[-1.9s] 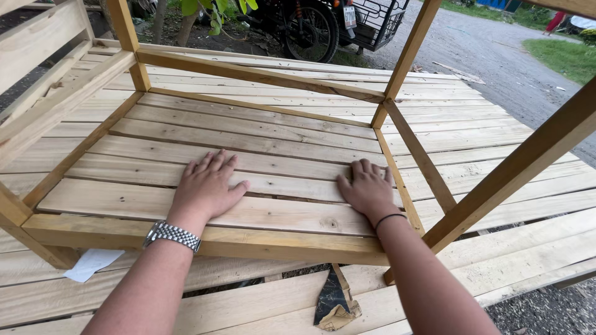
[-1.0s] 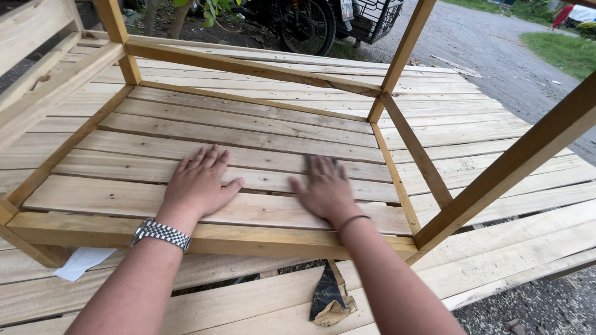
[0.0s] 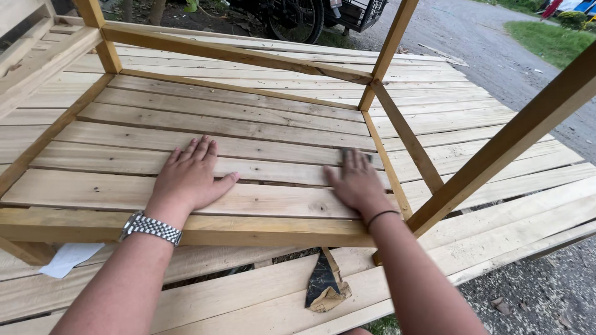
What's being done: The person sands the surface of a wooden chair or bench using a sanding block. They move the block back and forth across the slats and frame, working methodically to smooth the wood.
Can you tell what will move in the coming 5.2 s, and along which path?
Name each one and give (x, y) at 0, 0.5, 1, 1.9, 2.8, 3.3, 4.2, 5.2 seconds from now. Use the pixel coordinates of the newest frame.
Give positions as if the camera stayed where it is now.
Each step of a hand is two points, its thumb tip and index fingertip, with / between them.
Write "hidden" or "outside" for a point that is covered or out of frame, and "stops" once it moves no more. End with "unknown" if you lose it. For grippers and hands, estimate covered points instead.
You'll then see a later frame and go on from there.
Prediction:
small dark square of sandpaper: (354, 157) (368, 161) (372, 162) (308, 168) (287, 168) (298, 181) (306, 185) (288, 197)
right hand: (320, 164)/(344, 144) (332, 165)/(356, 146) (342, 168)/(368, 150) (279, 189)/(302, 157) (248, 194)/(279, 155) (263, 206)/(293, 168) (269, 214)/(299, 176) (256, 232)/(286, 190)

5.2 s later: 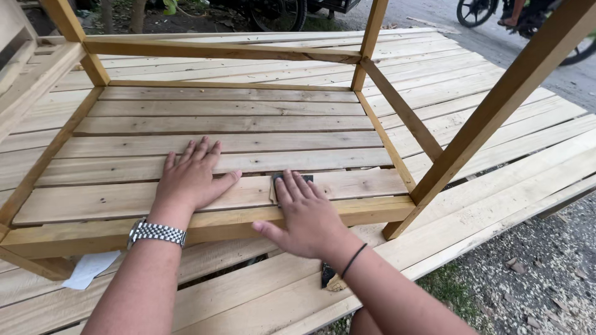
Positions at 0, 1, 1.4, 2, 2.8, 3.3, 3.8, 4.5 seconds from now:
small dark square of sandpaper: (291, 185) (278, 148) (300, 115) (345, 118) (336, 126) (356, 118) (356, 116) (274, 121)
left hand: (241, 172)/(218, 141) (236, 161)/(213, 138) (236, 161)/(213, 138) (235, 161)/(212, 140) (229, 161)/(208, 141) (237, 163)/(212, 136) (234, 149)/(206, 125) (228, 146)/(207, 124)
right hand: (263, 222)/(288, 179) (276, 163)/(284, 136) (305, 127)/(306, 120) (310, 123)/(329, 106) (312, 130)/(329, 111) (323, 120)/(346, 106) (322, 121)/(347, 104) (248, 144)/(272, 118)

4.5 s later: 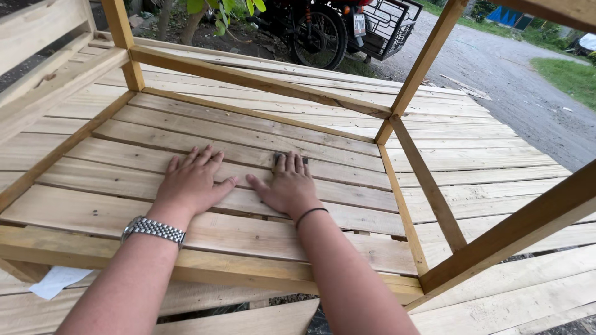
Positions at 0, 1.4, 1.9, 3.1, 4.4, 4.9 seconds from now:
small dark square of sandpaper: (290, 162) (284, 168) (294, 167) (266, 158) (221, 149) (242, 154)
left hand: (237, 180)/(222, 152) (243, 164)/(230, 142) (309, 188)/(281, 154) (301, 173)/(286, 153) (250, 156)/(223, 133) (259, 162)/(231, 135)
right hand: (259, 179)/(289, 157) (326, 156)/(334, 141) (319, 155)/(329, 143) (314, 153)/(319, 145) stops

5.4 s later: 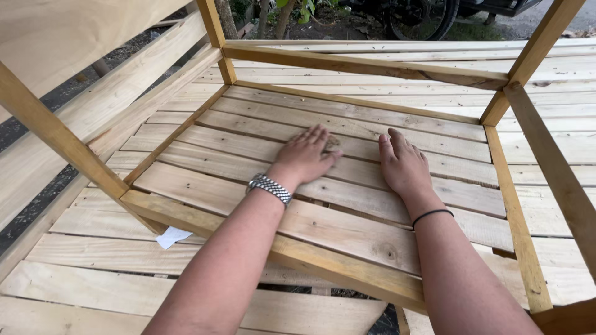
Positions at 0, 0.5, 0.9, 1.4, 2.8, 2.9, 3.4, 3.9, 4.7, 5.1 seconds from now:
small dark square of sandpaper: (327, 143) (283, 129) (306, 140) (317, 137) (362, 140) (360, 144) (360, 148) (368, 135) (356, 131) (351, 132)
left hand: (336, 148)/(321, 126) (307, 135)/(287, 115) (326, 144)/(311, 125) (338, 146)/(325, 123) (355, 143)/(370, 136) (358, 149)/(371, 135) (352, 158)/(374, 137) (358, 137)/(375, 125) (345, 130)/(355, 129) (336, 133)/(350, 130)

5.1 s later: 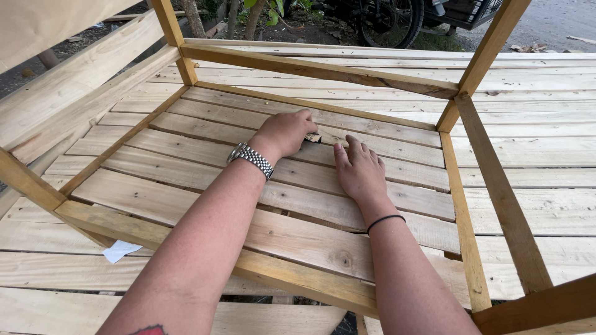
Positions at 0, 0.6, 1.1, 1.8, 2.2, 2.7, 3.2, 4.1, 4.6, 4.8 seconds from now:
small dark square of sandpaper: (313, 138) (314, 147) (299, 144) (278, 140) (264, 138) (219, 128) (234, 131) (195, 122) (208, 128) (169, 115)
left hand: (298, 139)/(312, 135) (314, 146)/(318, 146) (329, 150)/(324, 145) (304, 160)/(284, 141) (299, 150)/(276, 125) (265, 148)/(240, 122) (255, 149)/(238, 126) (211, 128)/(198, 115) (215, 134)/(208, 120) (213, 127)/(194, 112)

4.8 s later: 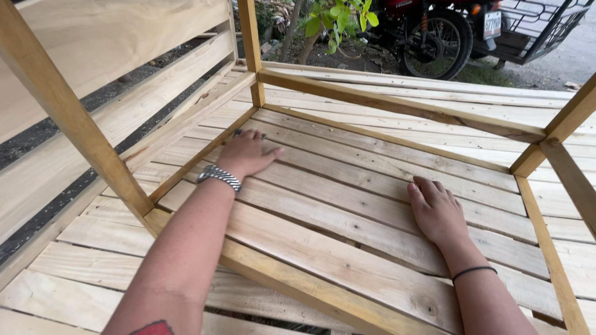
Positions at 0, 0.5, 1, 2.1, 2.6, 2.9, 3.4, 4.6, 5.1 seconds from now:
small dark square of sandpaper: (246, 136) (263, 139) (260, 144) (221, 138) (286, 145) (266, 144) (275, 146) (313, 161) (313, 172)
left hand: (286, 151)/(266, 134) (291, 154)/(276, 138) (277, 163)/(263, 143) (261, 150)/(241, 136) (298, 154)/(288, 141) (281, 154)/(271, 137) (298, 154)/(279, 138) (337, 194)/(322, 164) (338, 205)/(322, 167)

